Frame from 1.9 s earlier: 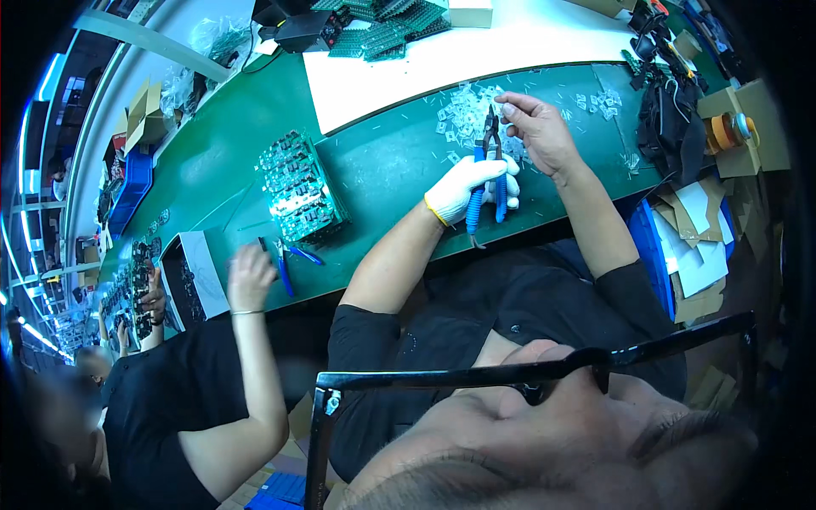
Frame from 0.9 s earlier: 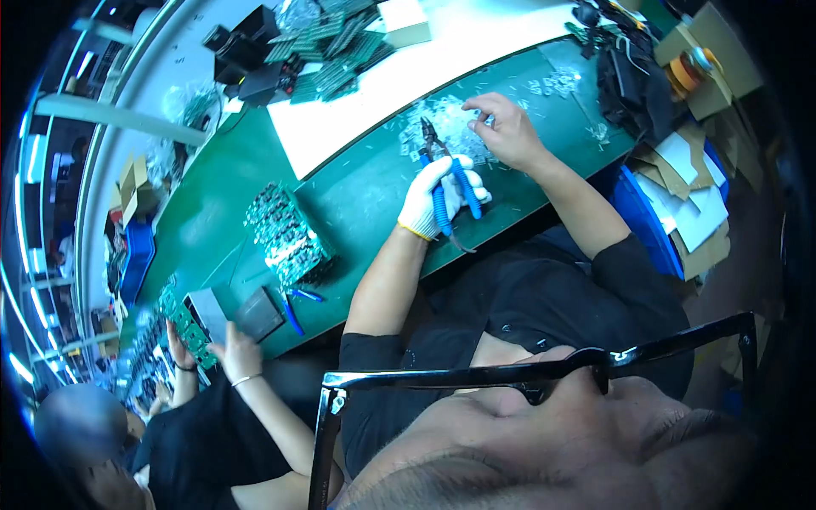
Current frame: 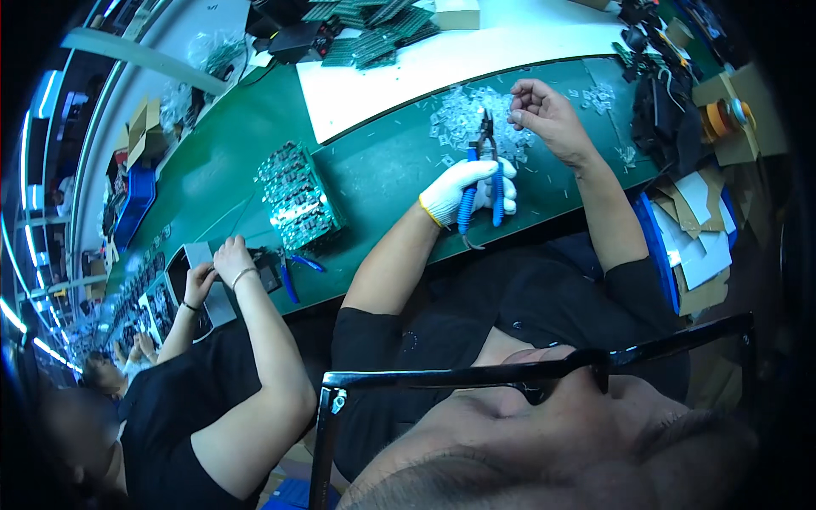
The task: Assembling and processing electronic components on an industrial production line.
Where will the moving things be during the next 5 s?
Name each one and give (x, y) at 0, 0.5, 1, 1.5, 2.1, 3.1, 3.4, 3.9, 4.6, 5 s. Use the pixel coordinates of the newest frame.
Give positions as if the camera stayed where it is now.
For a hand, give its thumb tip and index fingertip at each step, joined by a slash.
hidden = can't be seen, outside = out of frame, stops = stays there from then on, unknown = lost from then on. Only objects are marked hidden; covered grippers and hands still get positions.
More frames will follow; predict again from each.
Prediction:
small clear plastic piece: hidden hidden hidden hidden (517, 107) (501, 110) (497, 112) (503, 116) hidden hidden
small clear plastic piece: hidden hidden hidden hidden hidden hidden hidden hidden (571, 93) (502, 116)
left hand: (489, 162)/(512, 173) (494, 167)/(514, 177) (503, 176)/(507, 185) (475, 153)/(499, 162) (487, 165)/(509, 171) (491, 160)/(506, 169) (501, 166)/(511, 174) (481, 153)/(500, 159) (487, 154)/(502, 162) (494, 169)/(511, 178)
right hand: (515, 112)/(511, 95) (501, 119)/(495, 96) (508, 122)/(502, 100) (514, 107)/(515, 91) (521, 109)/(517, 86) (501, 112)/(505, 93) (499, 113)/(502, 93) (503, 122)/(503, 106) (575, 93)/(573, 86) (504, 120)/(502, 106)

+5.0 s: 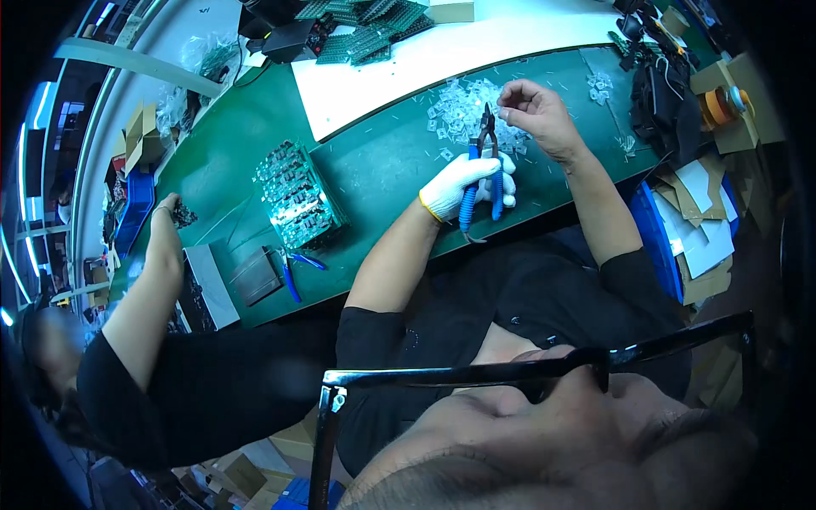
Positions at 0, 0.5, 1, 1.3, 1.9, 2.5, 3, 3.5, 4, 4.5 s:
blue-handled cutting pliers: (486, 152) (489, 153) (469, 142) (474, 144) (475, 144) (485, 150) (486, 150) (490, 151) (487, 150) (478, 142)
small clear plastic piece: hidden hidden hidden hidden (556, 96) (502, 108) (497, 105) (503, 102) (496, 114) (496, 134)
left hand: (494, 162)/(511, 170) (501, 163)/(513, 171) (477, 146)/(496, 153) (480, 147)/(502, 156) (479, 148)/(501, 156) (493, 159)/(511, 169) (495, 162)/(512, 171) (501, 168)/(512, 174) (497, 162)/(511, 169) (485, 157)/(511, 159)
right hand: (503, 112)/(500, 98) (500, 110)/(500, 98) (507, 115)/(512, 103) (589, 88)/(593, 82) (558, 94)/(557, 87) (501, 115)/(500, 79) (502, 113)/(497, 88) (504, 105)/(500, 82) (498, 125)/(484, 108) (503, 140)/(488, 132)

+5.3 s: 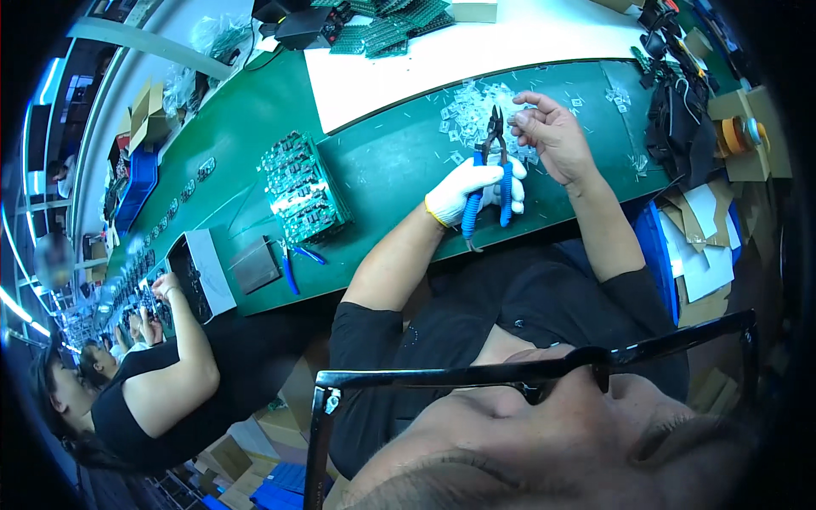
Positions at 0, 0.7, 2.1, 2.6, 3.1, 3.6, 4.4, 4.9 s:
blue-handled cutting pliers: (492, 153) (494, 154) (494, 153) (497, 156) (499, 160) (468, 142) (479, 146) (492, 152)
small clear plastic piece: hidden hidden (554, 115) (528, 110) (514, 116) hidden hidden hidden
small clear plastic piece: hidden hidden hidden hidden hidden hidden (539, 107) (522, 115)
left hand: (496, 168)/(522, 172) (511, 174)/(512, 182) (498, 168)/(520, 174) (506, 172)/(521, 180) (513, 180)/(521, 181) (473, 146)/(497, 149) (480, 151)/(507, 159) (496, 163)/(517, 170)
right hand: (518, 115)/(513, 108) (517, 118)/(515, 111) (555, 114)/(549, 100) (533, 105)/(525, 101) (513, 113)/(513, 111) (510, 125)/(512, 112) (537, 111)/(534, 102) (527, 119)/(525, 94)

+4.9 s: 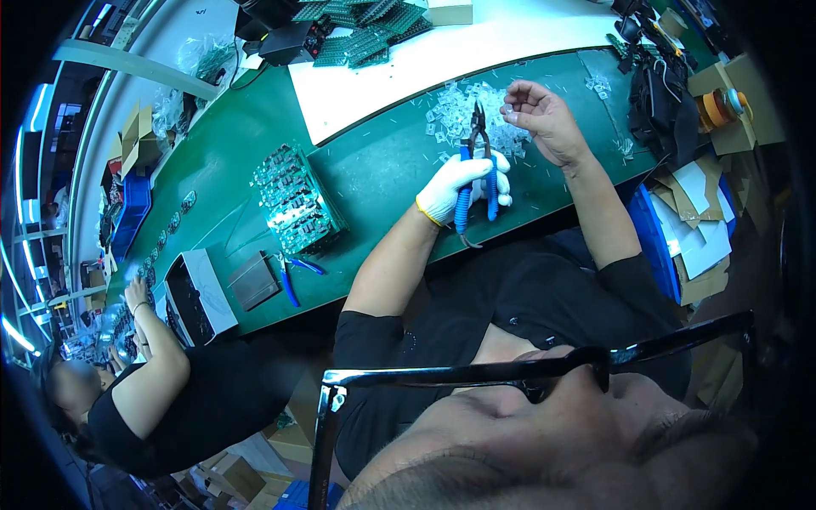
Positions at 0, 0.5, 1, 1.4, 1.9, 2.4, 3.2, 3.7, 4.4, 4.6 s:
small clear plastic piece: hidden hidden hidden hidden hidden (563, 87) (497, 105) (493, 108) (499, 103) (498, 104)
left hand: (483, 160)/(505, 165) (499, 174)/(511, 176) (503, 172)/(503, 178) (477, 150)/(493, 154) (483, 154)/(499, 156) (482, 155)/(498, 158) (493, 167)/(508, 167) (494, 167)/(509, 168) (497, 164)/(500, 174) (475, 147)/(494, 152)
right hand: (510, 114)/(506, 90) (507, 116)/(500, 80) (504, 117)/(498, 81) (497, 114)/(497, 92) (594, 78)/(591, 72) (567, 84)/(564, 77) (504, 102)/(501, 90) (495, 109)/(491, 99) (497, 106)/(497, 100) (497, 107)/(500, 104)

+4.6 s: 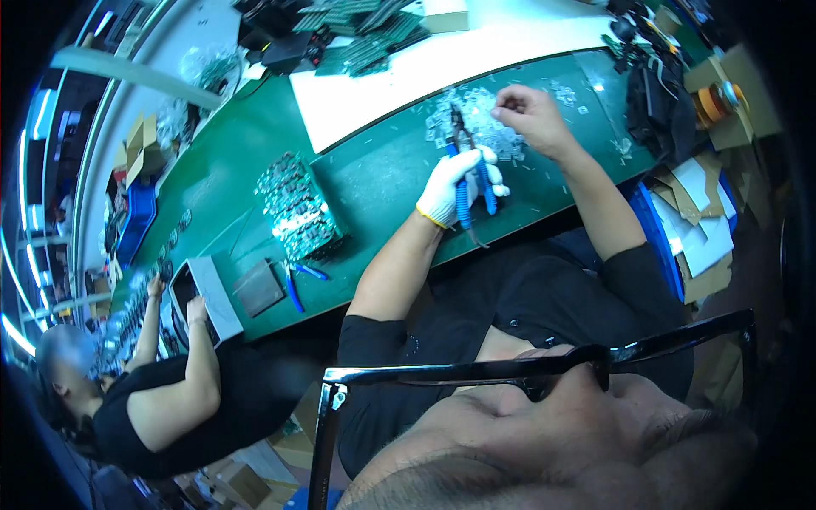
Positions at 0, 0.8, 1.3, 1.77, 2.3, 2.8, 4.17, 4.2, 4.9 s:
blue-handled cutting pliers: (467, 149) (469, 150) (474, 153) (482, 158) (482, 157) (475, 155) (480, 157) stops
small clear plastic piece: hidden (534, 81) (505, 105) (493, 113) (488, 112) (498, 108) hidden hidden hidden
left hand: (473, 151)/(492, 156) (477, 155)/(496, 159) (483, 160)/(500, 164) (494, 173)/(506, 173) (498, 175)/(507, 173) (490, 163)/(500, 168) (492, 172)/(506, 173) (494, 173)/(507, 173) (504, 176)/(507, 177)
right hand: (494, 111)/(496, 109) (538, 80)/(531, 77) (511, 108)/(497, 98) (496, 112)/(489, 105) (491, 112)/(487, 105) (500, 108)/(498, 102) (492, 102)/(492, 113) (491, 102)/(491, 113) (484, 105)/(487, 115)

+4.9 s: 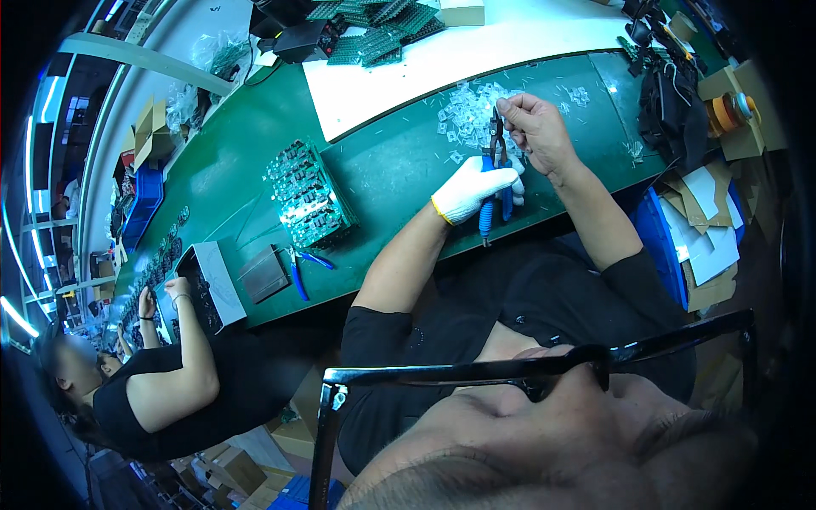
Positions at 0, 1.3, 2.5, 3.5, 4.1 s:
small clear plastic piece: hidden (568, 89) (503, 103) hidden hidden
small clear plastic piece: hidden hidden hidden (576, 94) (550, 102)
left hand: (516, 173)/(518, 174) (494, 156)/(507, 161) (509, 170)/(517, 171) (500, 158)/(510, 163) (503, 162)/(513, 165)
right hand: (498, 100)/(502, 111) (571, 90)/(567, 82) (502, 100)/(500, 102) (575, 94)/(574, 84) (554, 102)/(547, 94)

